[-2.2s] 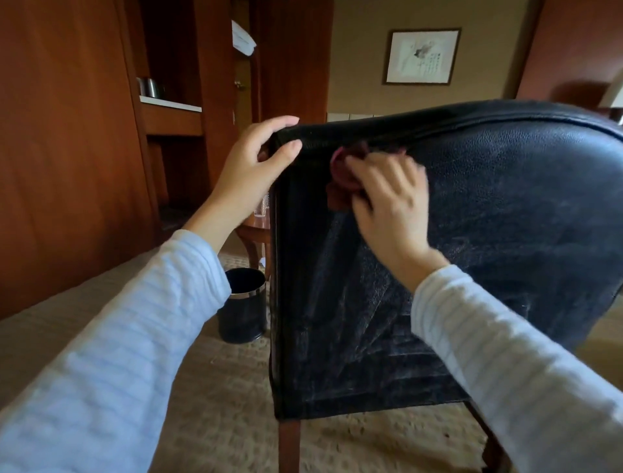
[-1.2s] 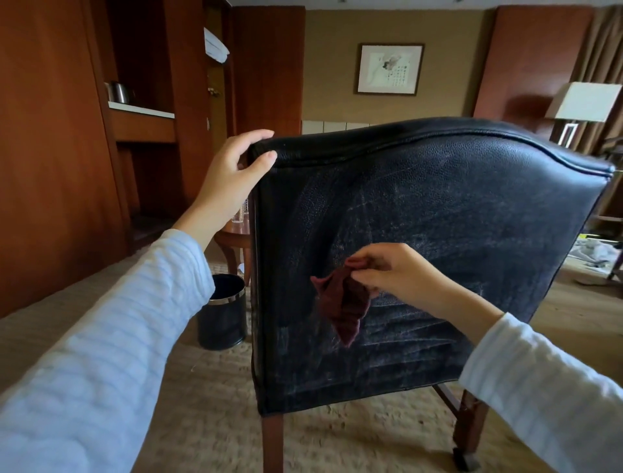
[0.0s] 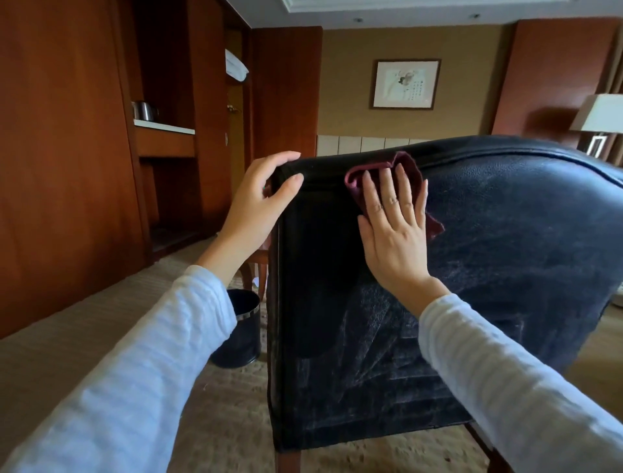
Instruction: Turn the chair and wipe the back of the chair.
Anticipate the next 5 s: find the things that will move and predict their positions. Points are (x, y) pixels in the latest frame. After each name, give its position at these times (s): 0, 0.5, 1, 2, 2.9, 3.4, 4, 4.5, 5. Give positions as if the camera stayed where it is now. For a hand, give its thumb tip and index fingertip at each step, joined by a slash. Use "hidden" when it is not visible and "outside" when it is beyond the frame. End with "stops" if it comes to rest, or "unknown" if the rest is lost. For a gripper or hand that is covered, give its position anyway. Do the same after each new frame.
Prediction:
dark red cleaning cloth: (389, 180) (310, 324) (340, 213) (361, 232) (540, 197) (348, 226) (587, 160) (335, 231) (521, 236)
left hand: (298, 175)/(301, 153) (308, 189)/(300, 149) (282, 245)/(285, 202) (297, 261)/(284, 216) (299, 261)/(287, 216) (301, 259)/(284, 215) (305, 266)/(287, 217) stops
right hand: (362, 208)/(369, 170) (331, 338)/(307, 321) (332, 242)/(327, 207) (356, 258)/(351, 226) (520, 179)/(532, 161) (341, 211)/(335, 178) (572, 174)/(589, 156) (331, 257)/(325, 222) (520, 249)/(527, 209)

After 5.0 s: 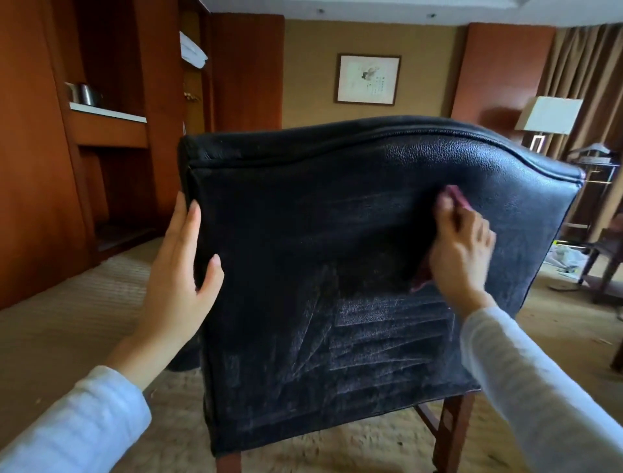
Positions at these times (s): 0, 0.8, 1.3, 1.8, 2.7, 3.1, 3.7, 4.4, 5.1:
dark red cleaning cloth: (448, 219) (318, 236) (483, 202) (238, 280) (370, 250) (226, 291) (240, 447) (251, 290) (238, 413)
left hand: (219, 253)/(194, 201) (220, 254)/(194, 201) (217, 253)/(195, 200) (207, 254)/(194, 203) (210, 294)/(197, 246) (176, 330)/(175, 298) (186, 385)/(183, 355) (200, 381)/(201, 365) (172, 400)/(183, 395)
right hand: (448, 233)/(452, 192) (325, 240)/(309, 199) (455, 230)/(478, 191) (254, 299)/(230, 272) (365, 259)/(391, 205) (244, 287)/(235, 276) (256, 432)/(249, 439) (259, 292)/(256, 273) (245, 403)/(235, 396)

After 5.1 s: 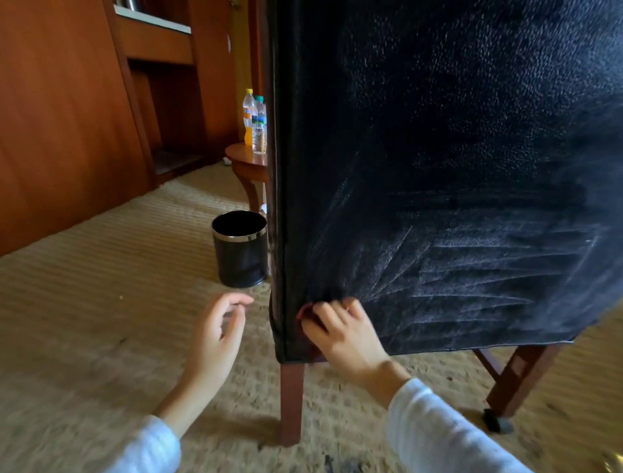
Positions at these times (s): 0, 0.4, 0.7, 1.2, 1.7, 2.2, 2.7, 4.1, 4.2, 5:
dark red cleaning cloth: (310, 327) (386, 93) (295, 342) (406, 130) (339, 338) (433, 144) (364, 335) (489, 146) (454, 201) (446, 311)
left hand: (245, 305)/(256, 301) (260, 290)/(273, 286) (251, 304)/(264, 302) (287, 290)/(286, 286) (284, 283)/(276, 290) (286, 283)/(284, 287) (285, 283)/(277, 289) (287, 283)/(280, 287) (286, 285)/(280, 289) (403, 309)/(399, 322)
right hand: (317, 318)/(307, 310) (385, 108)/(380, 81) (312, 346)/(300, 343) (418, 125)/(405, 108) (347, 334)/(336, 331) (447, 146)/(436, 122) (375, 334)/(365, 330) (503, 145)/(492, 122) (455, 216)/(454, 193) (435, 310)/(442, 273)

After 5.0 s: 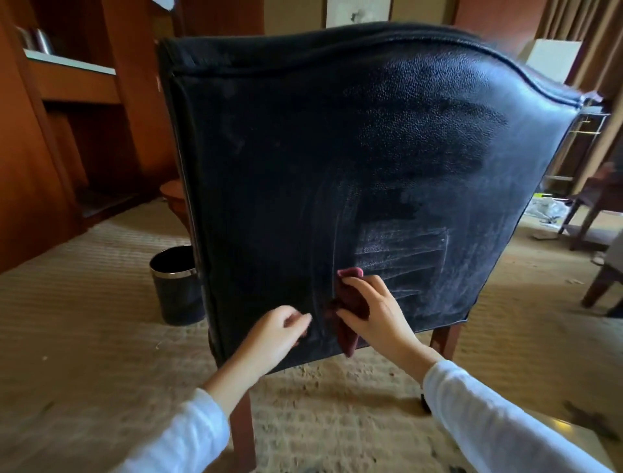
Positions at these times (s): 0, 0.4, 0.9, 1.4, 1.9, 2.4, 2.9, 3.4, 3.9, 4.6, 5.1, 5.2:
dark red cleaning cloth: (349, 307) (358, 323) (371, 287) (353, 320) (367, 345) (361, 211) (274, 68) (231, 189) (258, 167) (252, 247) (270, 333) (268, 284)
left hand: (312, 311)/(312, 322) (364, 310)/(366, 307) (370, 239)/(377, 250) (347, 282)/(359, 288) (356, 319)/(346, 325) (283, 231)/(288, 240) (150, 83)/(123, 35) (165, 64)/(172, 27) (184, 81)/(173, 28) (200, 94)/(167, 45) (255, 175)/(248, 125) (250, 172)/(248, 123)
right hand: (340, 308)/(343, 278) (368, 288)/(363, 266) (378, 248)/(384, 254) (357, 302)/(351, 306) (357, 284)/(341, 312) (356, 197)/(369, 190) (256, 88)/(270, 60) (255, 205)/(221, 190) (280, 170)/(261, 166) (256, 253)/(244, 249) (288, 326)/(279, 330) (281, 275)/(278, 276)

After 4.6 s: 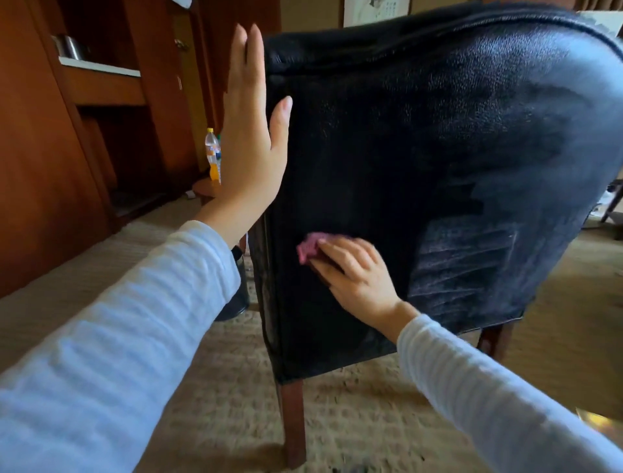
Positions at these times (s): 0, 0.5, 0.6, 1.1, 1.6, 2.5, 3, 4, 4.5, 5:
dark red cleaning cloth: (318, 248) (327, 333) (333, 286) (333, 295) (397, 158) (439, 166) (403, 314) (423, 278) (530, 123) (435, 297)
left hand: (284, 91)/(249, 41) (328, 174)/(327, 121) (324, 171)/(327, 119) (311, 180)/(315, 124) (316, 198)/(317, 143) (336, 227)/(347, 181) (334, 226)/(349, 181) (339, 228)/(350, 182) (395, 229)/(415, 180) (397, 226)/(414, 182)
right hand: (323, 255)/(310, 250) (345, 326)/(336, 331) (347, 276)/(342, 277) (348, 297)/(331, 295) (406, 157)/(402, 143) (449, 173)/(440, 160) (411, 308)/(407, 311) (431, 266)/(421, 272) (537, 143)/(535, 124) (438, 288)/(432, 290)

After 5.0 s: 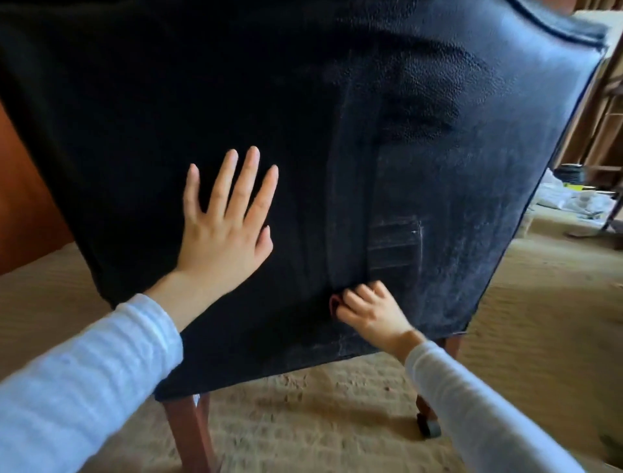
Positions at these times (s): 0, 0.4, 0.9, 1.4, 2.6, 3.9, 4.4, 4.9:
dark red cleaning cloth: (339, 305) (387, 172) (357, 293) (393, 205) (513, 16) (472, 113) (430, 328) (512, 85)
left hand: (260, 218)/(266, 163) (259, 218)/(267, 161) (261, 216)/(269, 164) (272, 220)/(273, 162) (368, 197)/(389, 138) (374, 225)/(393, 170) (371, 228)/(391, 173) (375, 228)/(391, 176)
right hand: (342, 295)/(337, 297) (408, 177)/(398, 152) (370, 293)/(359, 290) (415, 197)/(404, 188) (520, 45)/(525, 10) (476, 139)/(479, 124) (443, 320)/(439, 323) (511, 111)/(516, 96)

